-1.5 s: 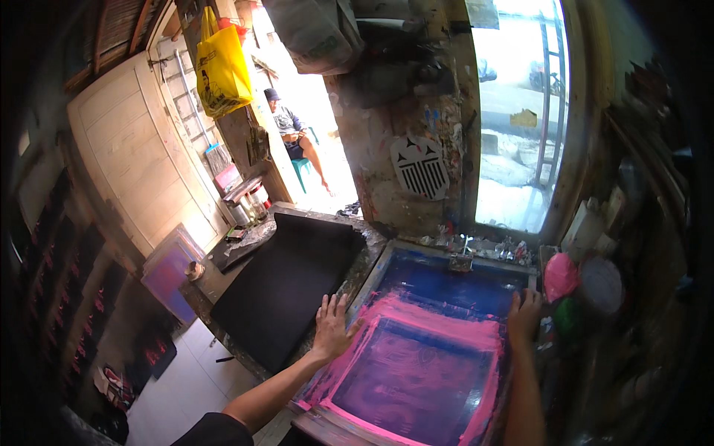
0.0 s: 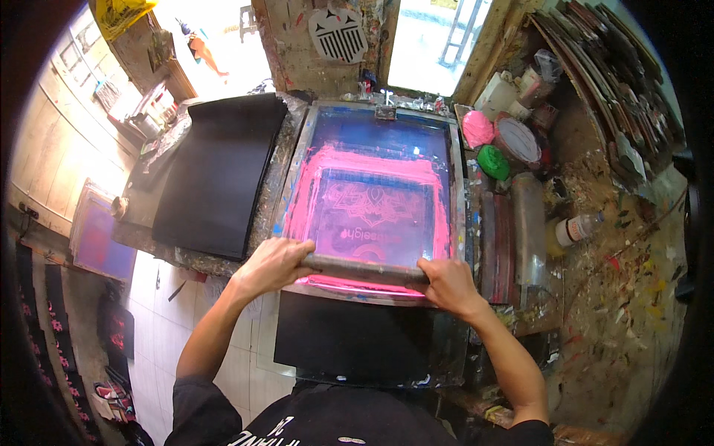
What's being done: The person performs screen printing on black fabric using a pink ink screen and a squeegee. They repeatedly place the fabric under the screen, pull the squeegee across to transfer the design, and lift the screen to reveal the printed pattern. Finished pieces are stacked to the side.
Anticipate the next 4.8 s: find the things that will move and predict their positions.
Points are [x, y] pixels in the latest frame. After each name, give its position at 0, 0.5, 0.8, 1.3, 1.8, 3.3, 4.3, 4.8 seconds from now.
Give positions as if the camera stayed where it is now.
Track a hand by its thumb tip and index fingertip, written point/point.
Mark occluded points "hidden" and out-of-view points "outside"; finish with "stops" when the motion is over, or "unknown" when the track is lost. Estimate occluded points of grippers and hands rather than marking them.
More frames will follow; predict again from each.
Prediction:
wooden screen printing frame with pink ink: [377, 198] [377, 198] [377, 198] [377, 198] [377, 198] [377, 198] [381, 98] [382, 46]
wooden squeegee: [366, 271] [373, 159] [368, 221] [369, 164] [361, 231] [360, 271] [376, 32] outside
black fabric sheet: [355, 334] [355, 334] [355, 334] [355, 334] [355, 334] [355, 334] [355, 334] [326, 254]
left hand: [313, 271]/[303, 255] [334, 168]/[326, 153] [320, 226]/[310, 208] [333, 174]/[318, 160] [323, 243]/[302, 233] [322, 279]/[303, 263] [274, 167]/[257, 148] [208, 177]/[207, 172]
right hand: [424, 278]/[426, 273] [410, 182]/[425, 170] [412, 235]/[424, 223] [403, 178]/[418, 168] [408, 236]/[417, 231] [421, 282]/[419, 280] [402, 54]/[463, 42] outside

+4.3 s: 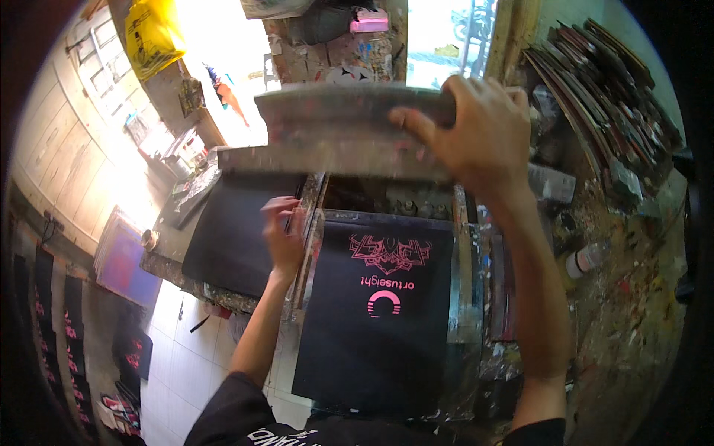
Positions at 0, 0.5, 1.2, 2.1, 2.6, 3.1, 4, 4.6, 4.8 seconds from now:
wooden screen printing frame with pink ink: [390, 156] [390, 106] [406, 92] [388, 103] [388, 244] stops
wooden squeegee: [374, 111] [375, 33] [392, 19] [372, 40] [382, 288] [388, 252] [394, 244] [391, 295] [389, 301]
black fabric sheet: [377, 307] [346, 295] [234, 238] stops
left hand: [299, 219]/[284, 201] [239, 223]/[238, 219] [405, 268]/[397, 235] [404, 249]/[393, 217] [336, 320]/[341, 317] [340, 328]/[344, 325] [351, 248]/[343, 235] [351, 290]/[340, 277] [346, 299]/[333, 286]
right hand: [397, 127]/[450, 106] [394, 37]/[446, 33] [432, 13]/[468, 13] [407, 47]/[448, 38] [384, 297]/[391, 279] [399, 251]/[398, 251] [432, 257]/[447, 248] [447, 302]/[447, 297] [447, 311]/[451, 304]

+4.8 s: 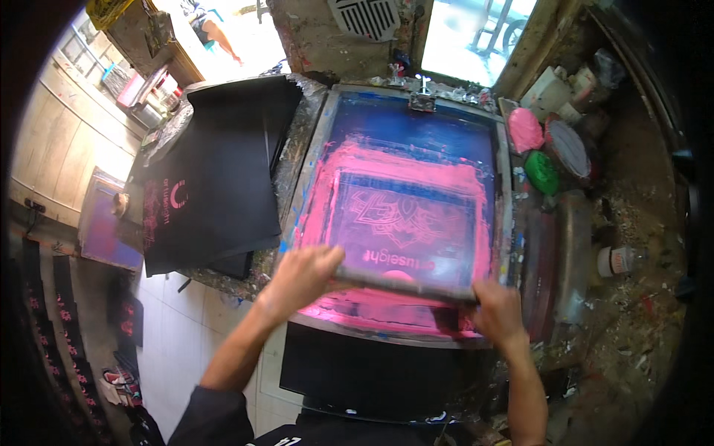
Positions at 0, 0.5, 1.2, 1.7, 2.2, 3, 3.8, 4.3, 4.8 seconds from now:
wooden screen printing frame with pink ink: [404, 206] [404, 206] [404, 206] [414, 163] [438, 22] outside [419, 0] [428, 1] [448, 11]
wooden squeegee: [402, 287] [398, 252] [380, 311] [409, 198] hidden hidden hidden hidden hidden
left hand: [345, 280]/[328, 264] [351, 256]/[324, 234] [314, 322]/[274, 275] [224, 239]/[172, 199] outside outside outside outside outside
right hand: [470, 302]/[478, 295] [468, 272]/[479, 262] [428, 329]/[444, 302] [439, 252]/[528, 211] unknown

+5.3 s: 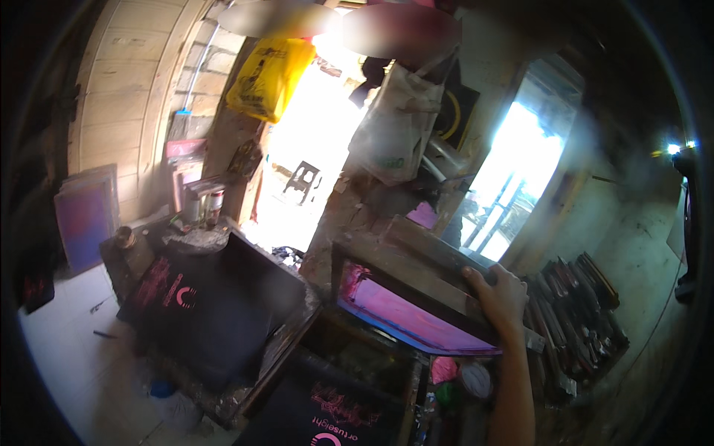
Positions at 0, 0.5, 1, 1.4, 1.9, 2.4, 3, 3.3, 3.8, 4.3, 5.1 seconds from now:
wooden screen printing frame with pink ink: [422, 307] [416, 303] [414, 294] [416, 294] [415, 292] [417, 293] [416, 293] [415, 291] [417, 304] [360, 404] [346, 399]
wooden squeegee: [444, 254] [452, 248] [451, 236] [453, 232] [448, 231] [452, 228] [449, 228] [448, 227] [451, 239] [327, 429] [347, 393]
right hand: [466, 269]/[491, 273] [476, 261]/[496, 266] [479, 251]/[498, 260] [476, 248]/[493, 261] [474, 249]/[495, 254] [474, 244]/[495, 249] [475, 244]/[493, 253] [474, 245]/[493, 254] [472, 259]/[494, 262] [334, 437]/[352, 426] [358, 399]/[359, 396]

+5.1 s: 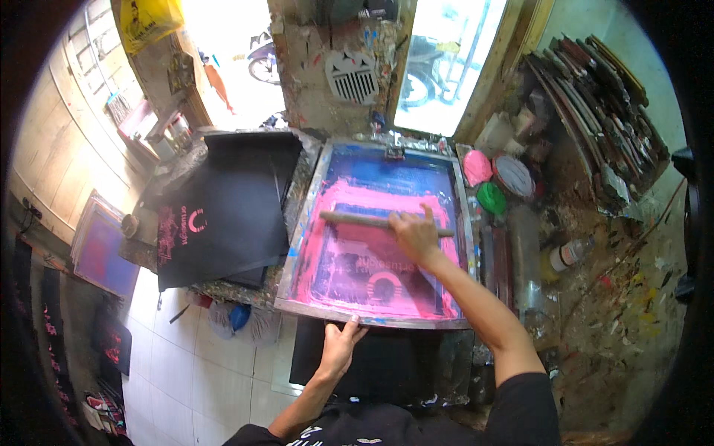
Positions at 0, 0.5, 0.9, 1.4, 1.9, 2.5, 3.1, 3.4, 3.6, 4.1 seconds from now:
wooden screen printing frame with pink ink: [382, 232] [380, 231] [381, 227] [391, 230] [417, 159] [385, 232] [380, 230] [382, 232] stops
wooden squeegee: [385, 224] [381, 232] [387, 205] [387, 291] [414, 114] [372, 303] stops
left hand: [355, 315]/[356, 312] [359, 313]/[361, 310] [353, 312]/[356, 310] [347, 312]/[350, 303] [383, 248]/[376, 225] [344, 311]/[347, 298] stops
right hand: [396, 226]/[395, 223] [392, 240]/[399, 222] [396, 213]/[396, 203] [385, 300]/[403, 284] [413, 124]/[453, 112] [380, 329]/[395, 312] [404, 276]/[396, 270] [405, 274]/[398, 272] [419, 265]/[411, 261] [470, 258]/[466, 250]

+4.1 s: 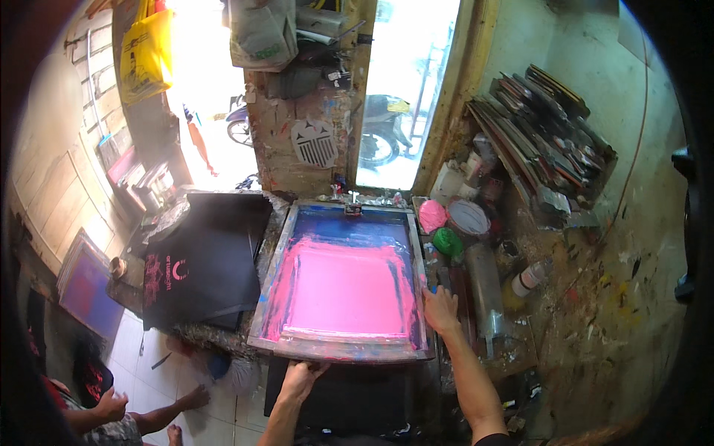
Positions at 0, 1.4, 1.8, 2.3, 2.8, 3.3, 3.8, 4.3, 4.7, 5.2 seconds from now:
wooden screen printing frame with pink ink: [346, 281] [353, 156] [362, 160] [372, 178] [359, 165] [357, 139] [359, 156] [362, 174] [318, 250] [333, 286]
wooden squeegee: [344, 342] [350, 110] [378, 102] [392, 116] [369, 104] hidden hidden hidden [339, 236] [355, 315]
black fabric sheet: [340, 396] [248, 277] [185, 265] [191, 264] stops
left hand: [314, 354]/[315, 343] [143, 270]/[143, 274] [169, 339]/[154, 345] unknown
right hand: [428, 297]/[425, 291] [360, 107]/[398, 109] [388, 103]/[417, 102] [407, 122]/[435, 108] [397, 99]/[420, 103] [357, 66]/[388, 62] unknown

